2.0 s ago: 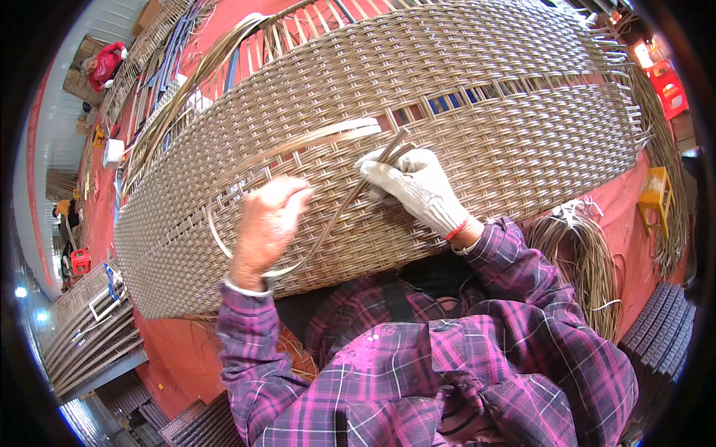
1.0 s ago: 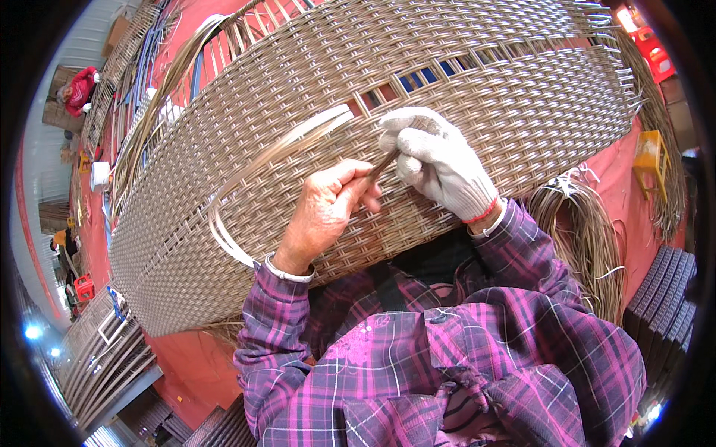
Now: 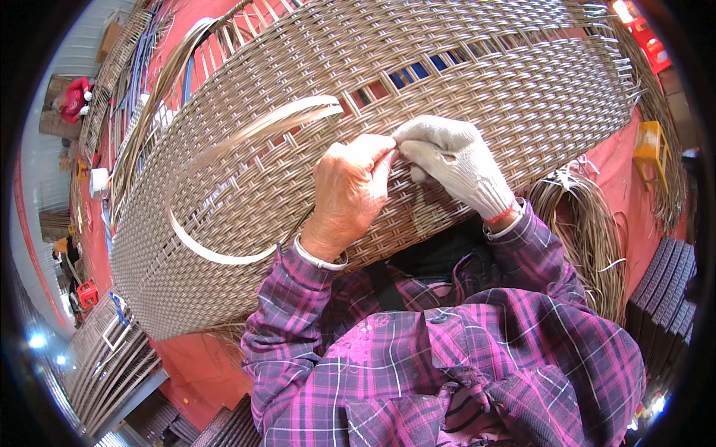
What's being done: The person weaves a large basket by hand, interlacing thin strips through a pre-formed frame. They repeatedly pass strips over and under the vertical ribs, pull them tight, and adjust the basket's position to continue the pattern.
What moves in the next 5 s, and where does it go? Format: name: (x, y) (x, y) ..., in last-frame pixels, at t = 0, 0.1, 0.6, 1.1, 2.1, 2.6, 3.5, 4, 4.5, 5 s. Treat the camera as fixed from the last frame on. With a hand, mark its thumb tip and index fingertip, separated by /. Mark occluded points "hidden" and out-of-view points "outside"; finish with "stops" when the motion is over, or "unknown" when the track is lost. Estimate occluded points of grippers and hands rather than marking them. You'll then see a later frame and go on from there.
pair of thin tan wicker strips: (199, 249) (202, 246) (202, 176) (211, 200) (227, 123) (212, 136) (277, 207) (295, 133) (287, 130) (310, 115)
left hand: (391, 151)/(391, 141) (385, 140)/(384, 129) (363, 99)/(355, 99) (361, 101)/(364, 101) (427, 81)/(434, 72) (399, 81)/(396, 83) (438, 55)/(439, 44) (426, 64)/(415, 73) (433, 57)/(421, 61) (443, 48)/(446, 40)
right hand: (403, 149)/(394, 143) (399, 126)/(389, 111) (380, 105)/(361, 76) (369, 93)/(364, 79) (467, 66)/(460, 52) (409, 78)/(390, 41) (488, 38)/(483, 21) (449, 66)/(441, 32) (448, 55)/(432, 26) (491, 27)/(483, 11)

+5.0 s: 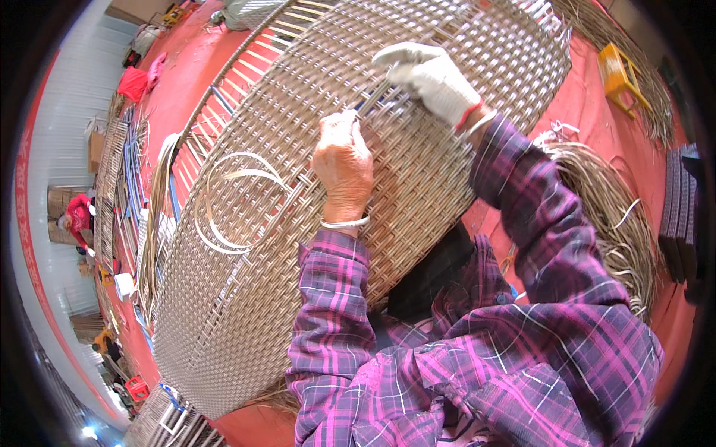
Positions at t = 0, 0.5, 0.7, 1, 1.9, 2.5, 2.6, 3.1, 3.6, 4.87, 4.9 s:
pair of thin tan wicker strips: (268, 229) (285, 211) (286, 201) (283, 198) (294, 193) (293, 191) (295, 189) (299, 188) (290, 193) (302, 176) (302, 177)
left hand: (354, 120)/(354, 111) (378, 82)/(380, 74) (340, 106)/(339, 108) (354, 105)/(346, 114) (379, 94)/(371, 96) (412, 65)/(402, 48) (408, 66)/(400, 53) (386, 68)/(382, 74) (389, 73)/(384, 79) (417, 44)/(413, 49) (415, 46)/(409, 51)
right hand: (387, 76)/(374, 63) (401, 36)/(382, 23) (402, 70)/(394, 59) (390, 95)/(372, 75) (383, 78)/(375, 66) (424, 25)/(412, 17) (428, 31)/(414, 25) (413, 45)/(406, 38) (402, 75)/(388, 52) (431, 38)/(424, 24) (429, 43)/(420, 26)

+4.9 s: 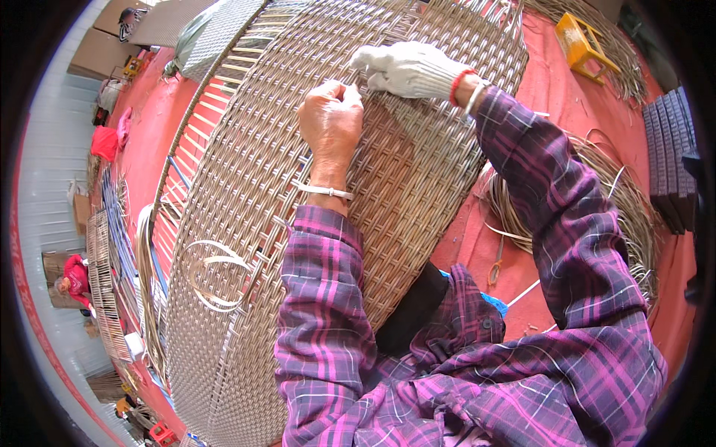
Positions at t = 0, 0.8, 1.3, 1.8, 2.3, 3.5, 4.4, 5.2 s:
pair of thin tan wicker strips: (263, 255) (268, 255) (383, 234) (472, 227) (450, 241) (417, 295) (458, 278) (407, 229)
left hand: (352, 87)/(347, 93) (365, 97)/(361, 100) (424, 132)/(421, 126) (486, 157)/(483, 153) (482, 161)/(481, 161) (398, 327)/(400, 316) (454, 332)/(460, 332) (355, 307)/(353, 306)
right hand: (368, 78)/(355, 60) (373, 91)/(333, 76) (430, 128)/(422, 105) (490, 152)/(489, 125) (490, 160)/(486, 141) (506, 166)/(489, 160) (492, 186)/(482, 182) (500, 139)/(502, 135)

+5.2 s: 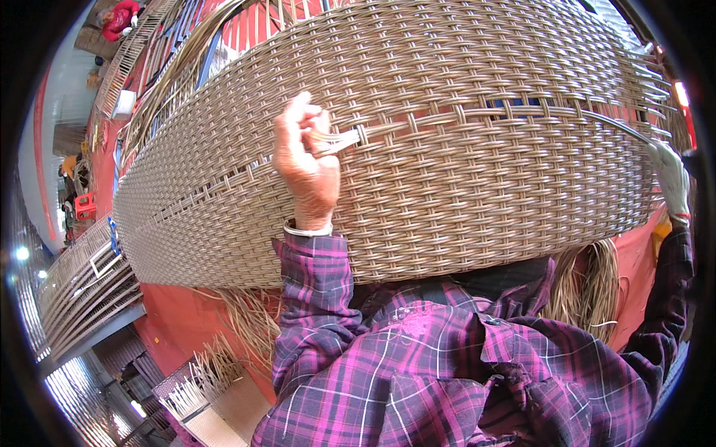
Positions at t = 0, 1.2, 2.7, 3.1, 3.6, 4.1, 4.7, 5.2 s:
pair of thin tan wicker strips: (475, 113) (527, 109) (522, 118) (522, 116) (526, 115) (549, 120) (551, 116) (597, 110)
left hand: (317, 118)/(308, 95) (352, 148)/(357, 136) (344, 145)/(343, 141) (420, 130)/(429, 122) (427, 118)/(437, 109) (443, 127)/(460, 119) (456, 125)/(451, 115) (479, 106)/(474, 100)
right hand: (649, 144)/(653, 147) (670, 149)/(673, 151) (488, 122)/(483, 111) (492, 125)/(486, 115) (501, 125)/(492, 116) (499, 133)/(503, 123) (496, 158)/(496, 149) (524, 132)/(520, 126)

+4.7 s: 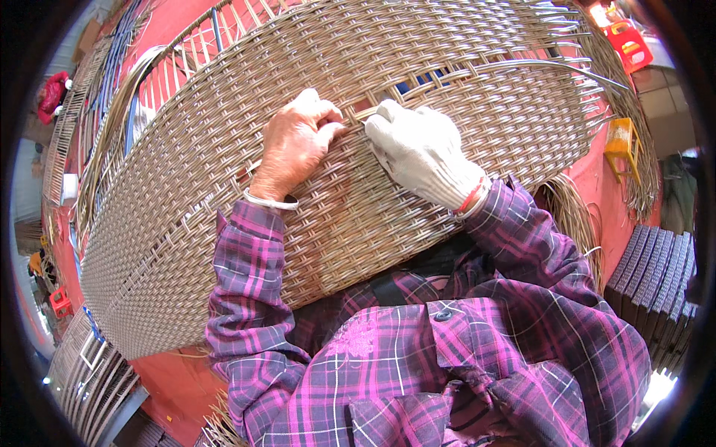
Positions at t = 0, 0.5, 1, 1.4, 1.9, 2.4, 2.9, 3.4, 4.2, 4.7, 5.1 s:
pair of thin tan wicker strips: (431, 85) (484, 62) (517, 58) (516, 50) (569, 88) (636, 176) (429, 42) (393, 44) (196, 157) (131, 400) outside
left hand: (340, 126)/(334, 118) (354, 101)/(350, 97) (408, 79)/(412, 71) (419, 81)/(420, 72) (527, 198)/(521, 188) (584, 155)/(584, 149) (337, 73)/(334, 67) (309, 83)/(304, 80) (182, 175)/(182, 161) (147, 411)/(138, 403) outside
right hand: (382, 144)/(379, 135) (399, 110)/(396, 106) (468, 84)/(459, 65) (465, 73)/(451, 63) (571, 179)/(566, 173) (612, 180)/(611, 169) (370, 79)/(364, 67) (331, 84)/(331, 67) (180, 175)/(170, 162) (133, 354)/(135, 350) (178, 435)/(182, 435)

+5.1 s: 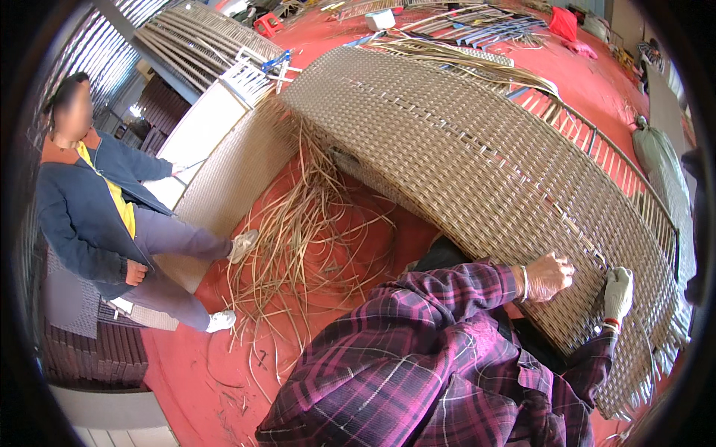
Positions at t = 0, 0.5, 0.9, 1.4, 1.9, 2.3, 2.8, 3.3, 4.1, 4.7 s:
pair of thin tan wicker strips: (618, 285) (593, 300) (587, 313) (592, 189) (655, 233) (653, 232) (654, 242) (662, 295) (628, 192) (626, 193)
left hand: (556, 292)/(556, 287) (499, 312)/(499, 309) (485, 316)/(483, 313) (524, 195)/(528, 192) (634, 210)/(634, 208) (633, 211)/(633, 210) (635, 220)/(635, 218) (644, 268)/(643, 270) (584, 152)/(585, 151) (586, 159)/(585, 158)
right hand: (611, 272)/(614, 275) (585, 292)/(588, 294) (584, 300)/(585, 301) (580, 184)/(581, 184) (649, 226)/(648, 228) (644, 222)/(643, 222) (640, 226)/(639, 226) (651, 278)/(653, 280) (613, 176)/(609, 174) (605, 174)/(607, 176)

